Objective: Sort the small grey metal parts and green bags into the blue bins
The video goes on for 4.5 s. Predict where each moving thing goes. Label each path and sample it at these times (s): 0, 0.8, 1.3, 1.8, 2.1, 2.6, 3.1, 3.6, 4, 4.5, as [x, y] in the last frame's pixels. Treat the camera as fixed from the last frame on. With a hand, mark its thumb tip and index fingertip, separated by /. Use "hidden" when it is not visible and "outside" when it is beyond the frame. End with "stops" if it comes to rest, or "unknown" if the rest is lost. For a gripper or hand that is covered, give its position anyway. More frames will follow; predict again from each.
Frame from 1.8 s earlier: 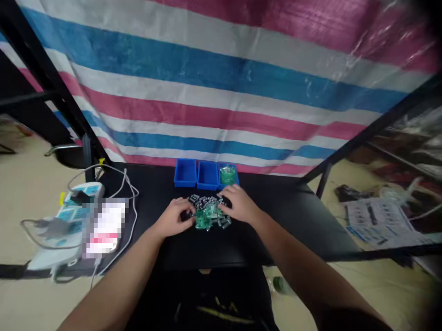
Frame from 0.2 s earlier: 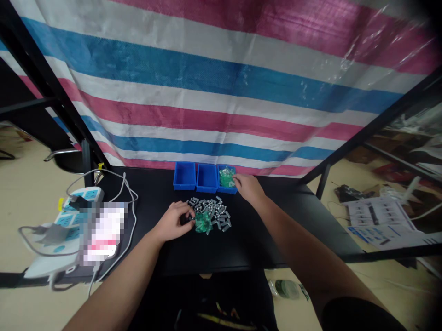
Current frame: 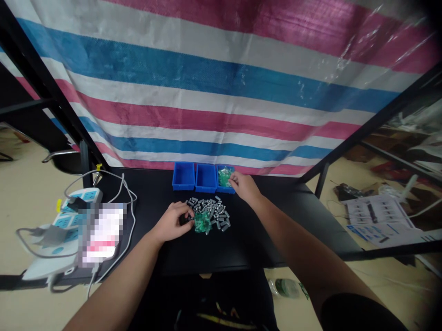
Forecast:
clear bag of green parts: [202, 222] [202, 222] [201, 221] [226, 178] [225, 177] [226, 177] [226, 177] [224, 177] [227, 179] [227, 179]
left hand: [192, 221]/[193, 218] [194, 226]/[195, 218] [192, 222]/[194, 217] [192, 222]/[194, 218] [192, 222]/[193, 218] [192, 222]/[194, 217] [192, 222]/[193, 218] [192, 221]/[193, 216] [191, 219]/[193, 213] [195, 224]/[198, 209]
right hand: [230, 181]/[229, 179] [227, 193]/[225, 186] [209, 222]/[203, 220] [234, 184]/[230, 182] [231, 184]/[226, 185] [226, 194]/[224, 187] [229, 188]/[227, 187] [216, 180]/[220, 172] [230, 184]/[232, 171] [218, 220]/[219, 204]

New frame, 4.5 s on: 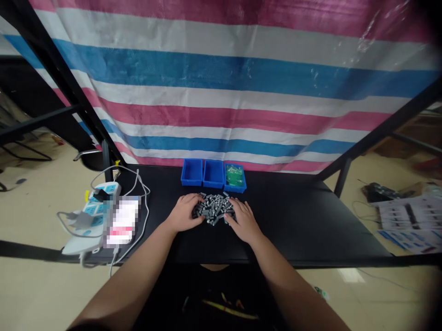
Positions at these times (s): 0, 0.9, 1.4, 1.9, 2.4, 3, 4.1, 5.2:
small grey metal part: hidden [234, 214] [233, 213] [191, 166] stops
small grey metal part: hidden hidden hidden hidden hidden [190, 213] [198, 166] [198, 166]
left hand: [203, 218]/[205, 203] [191, 218]/[191, 211] [192, 217]/[194, 212] [191, 217]/[192, 211] [189, 212]/[193, 208] [194, 213]/[192, 212] [183, 181]/[182, 182] [178, 208]/[179, 205]
right hand: [226, 215]/[226, 200] [237, 221]/[232, 216] [233, 214]/[233, 215] [211, 187]/[213, 188] [231, 201]/[231, 200] [228, 198]/[228, 197] [228, 200]/[228, 200] [229, 202]/[226, 201]

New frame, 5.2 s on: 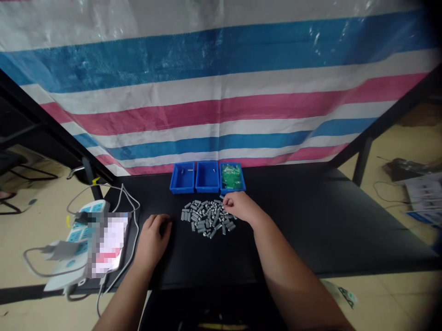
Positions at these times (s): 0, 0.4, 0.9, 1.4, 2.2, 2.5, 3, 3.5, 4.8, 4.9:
left hand: [170, 223]/[171, 218] [173, 226]/[172, 222] [179, 226]/[176, 222] [196, 189]/[196, 182] [200, 212]/[205, 211] [200, 210]/[203, 210] [197, 209]/[201, 209] [203, 204]/[205, 205] [203, 211]/[208, 210] [203, 210]/[207, 210]
right hand: [228, 207]/[224, 207] [227, 205]/[226, 206] [226, 199]/[227, 199] [230, 213]/[230, 207] [217, 209]/[216, 207] [217, 210]/[215, 213] [215, 210]/[217, 211] [208, 205]/[206, 199] [215, 208]/[211, 208] [217, 207]/[211, 208]

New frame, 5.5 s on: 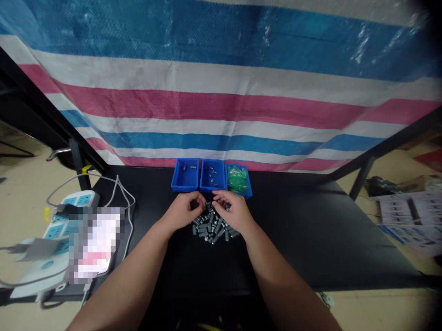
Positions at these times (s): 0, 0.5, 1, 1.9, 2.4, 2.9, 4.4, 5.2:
left hand: [203, 206]/[206, 205] [204, 206]/[206, 200] [200, 203]/[203, 200] [197, 199]/[205, 186] [198, 200]/[208, 191] [198, 198]/[206, 191] [196, 195]/[201, 194] [196, 194]/[201, 194]
right hand: [214, 202]/[212, 190] [210, 208]/[216, 211] [220, 195]/[218, 190] [214, 203]/[214, 205] [218, 205]/[214, 200] [218, 196]/[217, 189] [214, 214]/[207, 213] [218, 198]/[218, 184]

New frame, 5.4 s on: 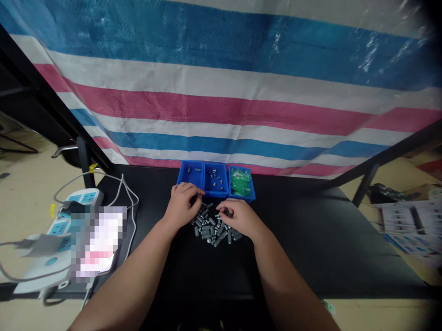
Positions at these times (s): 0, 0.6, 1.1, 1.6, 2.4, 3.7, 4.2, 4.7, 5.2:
right hand: [221, 213]/[216, 211] [221, 213]/[218, 215] [216, 208]/[215, 205] [220, 196]/[219, 185] [217, 198]/[220, 185] [210, 220]/[206, 217] [212, 205]/[211, 200] [208, 222]/[204, 223] [215, 200]/[211, 192]

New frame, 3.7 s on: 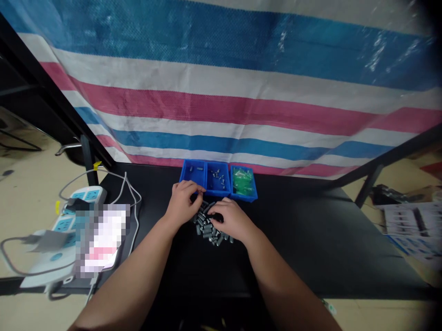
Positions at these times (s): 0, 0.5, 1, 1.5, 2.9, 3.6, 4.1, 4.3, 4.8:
right hand: [212, 219]/[208, 216] [214, 204]/[213, 199] [210, 221]/[206, 221] [217, 199]/[213, 190] [210, 227]/[208, 229] [204, 232]/[202, 233] [215, 202]/[215, 195] [208, 218]/[203, 215] [217, 193]/[219, 185]

